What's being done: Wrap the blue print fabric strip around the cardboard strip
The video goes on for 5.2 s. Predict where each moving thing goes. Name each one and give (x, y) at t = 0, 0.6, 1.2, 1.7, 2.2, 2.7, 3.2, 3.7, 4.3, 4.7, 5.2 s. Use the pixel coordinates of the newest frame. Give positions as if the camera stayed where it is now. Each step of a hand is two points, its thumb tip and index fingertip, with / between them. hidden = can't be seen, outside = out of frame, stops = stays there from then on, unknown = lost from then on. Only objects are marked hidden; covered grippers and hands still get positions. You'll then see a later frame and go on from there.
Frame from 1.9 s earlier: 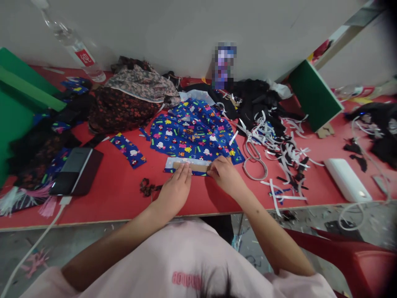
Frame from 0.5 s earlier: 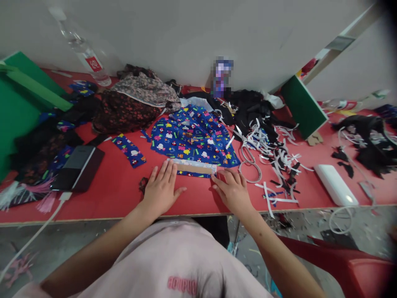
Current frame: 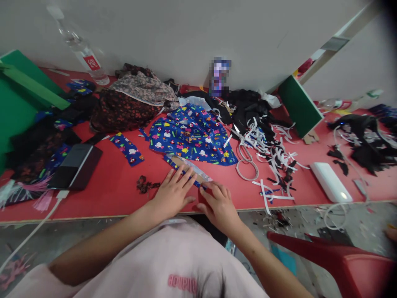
thin roll of white tape: (247, 170) (247, 170) (247, 170) (248, 169) (212, 169) (207, 175) (213, 192) (213, 195) stops
large blue print fabric piece: (191, 135) (190, 135) (194, 122) (194, 127) stops
left hand: (195, 196)/(197, 176) (188, 184)/(197, 175) (185, 183)/(192, 185) (194, 193)/(200, 183) (199, 174)/(201, 171) (196, 178)/(198, 179) (189, 185)/(191, 187) (188, 187)/(191, 187) stops
right hand: (200, 203)/(199, 189) (230, 144)/(224, 144) (192, 135)/(189, 129) (240, 171)/(242, 171) (212, 181)/(212, 180) (215, 177)/(213, 178) (200, 186)/(197, 191) (198, 186)/(197, 189) stops

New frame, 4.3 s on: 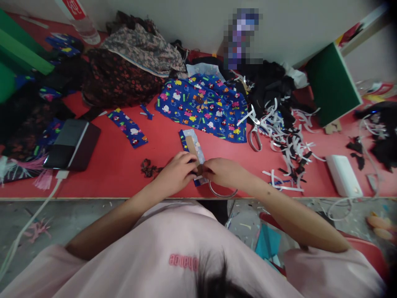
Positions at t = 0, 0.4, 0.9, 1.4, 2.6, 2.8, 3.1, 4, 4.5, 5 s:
blue print fabric strip with cardboard strip: (194, 157) (194, 157) (194, 156) (194, 155) (203, 157) (205, 153) (206, 153) (187, 134) (176, 133) (180, 187)
thin roll of white tape: (223, 184) (223, 184) (223, 185) (223, 186) (223, 184) (224, 184) (224, 182) (218, 162) (244, 153) (244, 153)
right hand: (205, 172)/(203, 173) (205, 172)/(202, 174) (205, 172)/(202, 174) (205, 173)/(209, 173) (206, 174)/(207, 172) (209, 173)/(211, 173) (212, 173)/(212, 174) (206, 177)/(200, 176) (231, 156)/(231, 150) (213, 166)/(214, 162)

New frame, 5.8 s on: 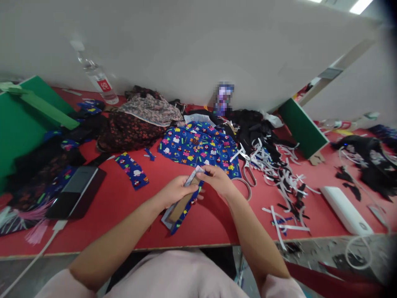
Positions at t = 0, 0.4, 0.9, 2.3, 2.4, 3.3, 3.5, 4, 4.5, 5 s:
left hand: (203, 187)/(201, 185) (199, 182)/(200, 183) (196, 182)/(201, 176) (195, 181)/(197, 182) (196, 183)/(196, 184) (194, 183)/(195, 187) (195, 182)/(198, 184) (195, 182)/(197, 173) (194, 182)/(197, 177) (192, 182)/(194, 187)

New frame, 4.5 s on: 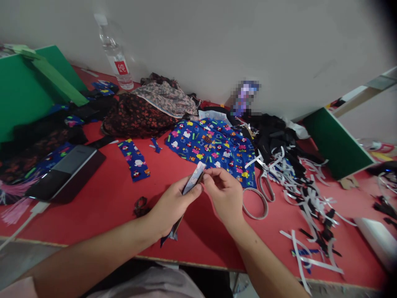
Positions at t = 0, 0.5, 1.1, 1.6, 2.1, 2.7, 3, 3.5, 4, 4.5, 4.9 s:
left hand: (204, 184)/(207, 177) (201, 183)/(201, 189) (202, 182)/(201, 189) (204, 184)/(205, 186) (205, 185)/(208, 177) (202, 184)/(202, 191) (202, 185)/(202, 190) (203, 184)/(199, 194) (203, 185)/(202, 191) stops

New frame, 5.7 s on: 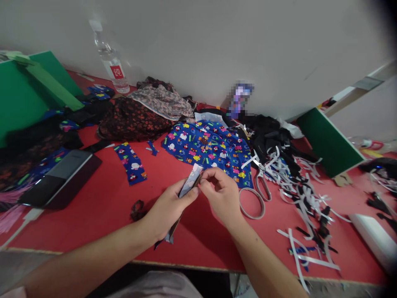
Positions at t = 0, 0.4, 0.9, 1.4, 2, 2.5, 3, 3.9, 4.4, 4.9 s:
left hand: (201, 186)/(203, 187) (199, 186)/(198, 196) (200, 187)/(200, 192) (201, 189)/(204, 185) (199, 187)/(197, 194) (199, 187)/(196, 196) (200, 186)/(200, 192) (198, 187)/(196, 195) (198, 184)/(196, 193) (201, 187)/(203, 183)

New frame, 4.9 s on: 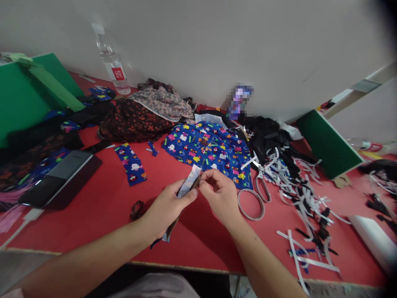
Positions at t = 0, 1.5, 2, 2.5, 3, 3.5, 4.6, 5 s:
blue print fabric strip with cardboard strip: (178, 204) (180, 213) (200, 199) (200, 198) (200, 196) (200, 195) (200, 194) (200, 192)
left hand: (200, 188)/(203, 184) (204, 209)/(202, 212) (201, 209)/(209, 210) (190, 214)/(197, 220) (191, 218)/(197, 220) (188, 217)/(197, 218) (196, 219)/(196, 218) (197, 216)/(195, 218)
right hand: (203, 183)/(201, 184) (228, 197)/(227, 185) (212, 234)/(208, 234) (209, 233)/(201, 230) (206, 233)/(198, 229) (205, 228)/(198, 226) (204, 220)/(206, 221) (203, 215)/(206, 221)

